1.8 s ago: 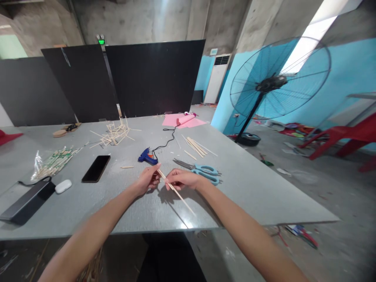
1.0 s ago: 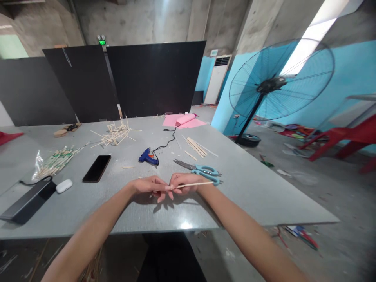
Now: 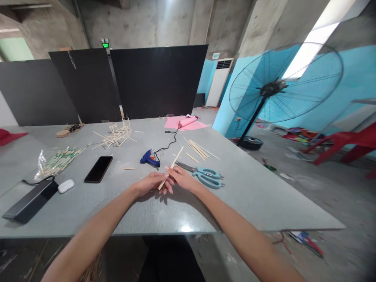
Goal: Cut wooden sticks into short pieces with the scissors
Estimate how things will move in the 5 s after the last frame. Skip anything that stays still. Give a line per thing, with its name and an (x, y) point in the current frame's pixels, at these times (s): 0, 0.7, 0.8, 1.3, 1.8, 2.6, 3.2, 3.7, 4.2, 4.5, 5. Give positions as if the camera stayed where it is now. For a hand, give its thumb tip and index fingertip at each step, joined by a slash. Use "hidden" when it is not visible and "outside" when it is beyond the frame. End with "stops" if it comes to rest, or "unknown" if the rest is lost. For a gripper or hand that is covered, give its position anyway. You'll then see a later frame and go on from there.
long wooden stick: (172, 168) (171, 169) (171, 169) (170, 169) (168, 166) (168, 166) (169, 167) (169, 168) (170, 167) (174, 162) (181, 157)
left hand: (169, 176)/(173, 186) (170, 178)/(174, 187) (170, 178)/(174, 186) (169, 178)/(174, 186) (167, 175)/(168, 183) (168, 176)/(169, 183) (169, 177)/(170, 185) (169, 176)/(172, 184) (170, 175)/(173, 183) (161, 165)/(168, 173) (145, 175)/(144, 172)
right hand: (164, 167)/(172, 184) (164, 168)/(175, 182) (164, 169)/(174, 182) (165, 169)/(175, 181) (176, 156)/(180, 168) (179, 153)/(185, 165) (164, 168)/(169, 179) (163, 168)/(169, 179) (164, 166)/(171, 178) (169, 161)/(175, 173) (177, 155)/(181, 167)

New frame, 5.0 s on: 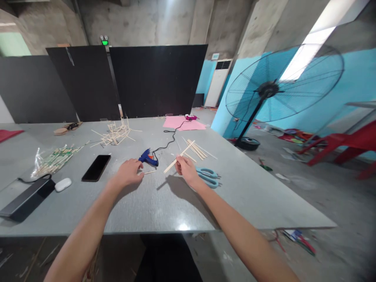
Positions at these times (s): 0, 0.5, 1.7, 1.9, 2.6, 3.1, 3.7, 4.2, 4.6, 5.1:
long wooden stick: (179, 157) (178, 158) (168, 167) (167, 170) (165, 164) stops
short wooden stick piece: (149, 172) (145, 173) (139, 168) stops
left hand: (143, 174)/(142, 171) (143, 178)/(141, 180) (172, 175)/(173, 184) (168, 180)/(171, 187) (166, 176)/(164, 184) (164, 177)/(166, 183) (163, 178)/(166, 181) (164, 178)/(165, 183) stops
right hand: (176, 154)/(179, 167) (173, 156)/(178, 168) (163, 166)/(169, 178) (161, 170)/(168, 181) (163, 170)/(164, 173) (163, 170)/(163, 176) (163, 170)/(164, 177) unknown

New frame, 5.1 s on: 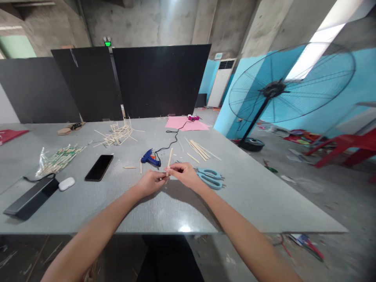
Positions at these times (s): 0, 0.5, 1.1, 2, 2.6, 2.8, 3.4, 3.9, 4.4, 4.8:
left hand: (166, 179)/(167, 185) (166, 179)/(167, 184) (167, 178)/(168, 183) (166, 178)/(169, 182) (166, 178)/(169, 182) (166, 178)/(169, 183) (171, 176)/(170, 179) (169, 175)/(171, 179) (171, 176)/(171, 174) (171, 176)/(172, 175)
right hand: (166, 170)/(165, 174) (166, 170)/(165, 174) (166, 171)/(164, 173) (166, 171)/(165, 174) (166, 170)/(165, 174) (166, 170)/(165, 175) (166, 171)/(164, 173) (166, 171)/(165, 174) (180, 157)/(194, 162) (178, 166)/(180, 163)

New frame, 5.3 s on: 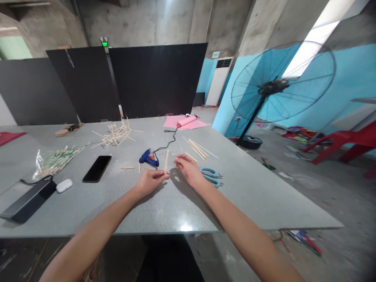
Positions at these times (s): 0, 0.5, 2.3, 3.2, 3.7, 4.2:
scissors with light blue handles: (203, 173) (203, 173) (196, 171) (194, 171) (195, 169) (198, 151)
right hand: (176, 158)/(178, 158) (181, 157)/(185, 168) (211, 182)/(210, 181) (202, 177)/(204, 176) (206, 176)/(206, 177) (191, 157)/(193, 161)

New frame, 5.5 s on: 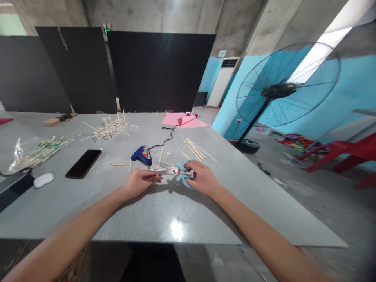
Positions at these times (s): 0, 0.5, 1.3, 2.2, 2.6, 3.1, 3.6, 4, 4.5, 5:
scissors with light blue handles: (176, 171) (177, 174) (179, 173) (179, 173) (180, 175) (175, 186) (171, 187) (165, 185) (164, 185) (168, 182)
left hand: (160, 178)/(162, 180) (160, 181)/(161, 183) (161, 181)/(162, 183) (159, 182)/(162, 182) (159, 180)/(160, 181) (156, 177)/(156, 184) (156, 178)/(157, 183) (155, 178)/(159, 179) stops
right hand: (185, 176)/(183, 170) (186, 178)/(183, 173) (193, 177)/(190, 172) (192, 178)/(193, 174) (195, 182)/(196, 179) (185, 200)/(190, 200) (185, 201)/(184, 205) (184, 206)/(177, 206) (184, 208)/(172, 209) (177, 198)/(184, 197)

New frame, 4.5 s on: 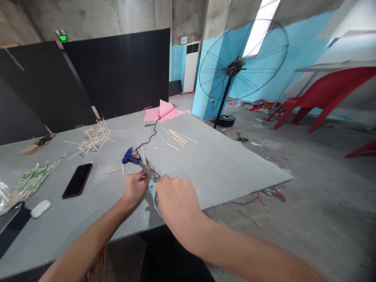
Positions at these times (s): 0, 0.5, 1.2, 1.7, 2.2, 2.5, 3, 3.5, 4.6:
right hand: (174, 192)/(165, 196) (168, 186)/(174, 183) (174, 186)/(177, 186) (180, 185)/(174, 189) (177, 184)/(171, 188) (175, 188)/(168, 190) (171, 189)/(171, 191) (170, 190)/(172, 191) (172, 188)/(172, 188)

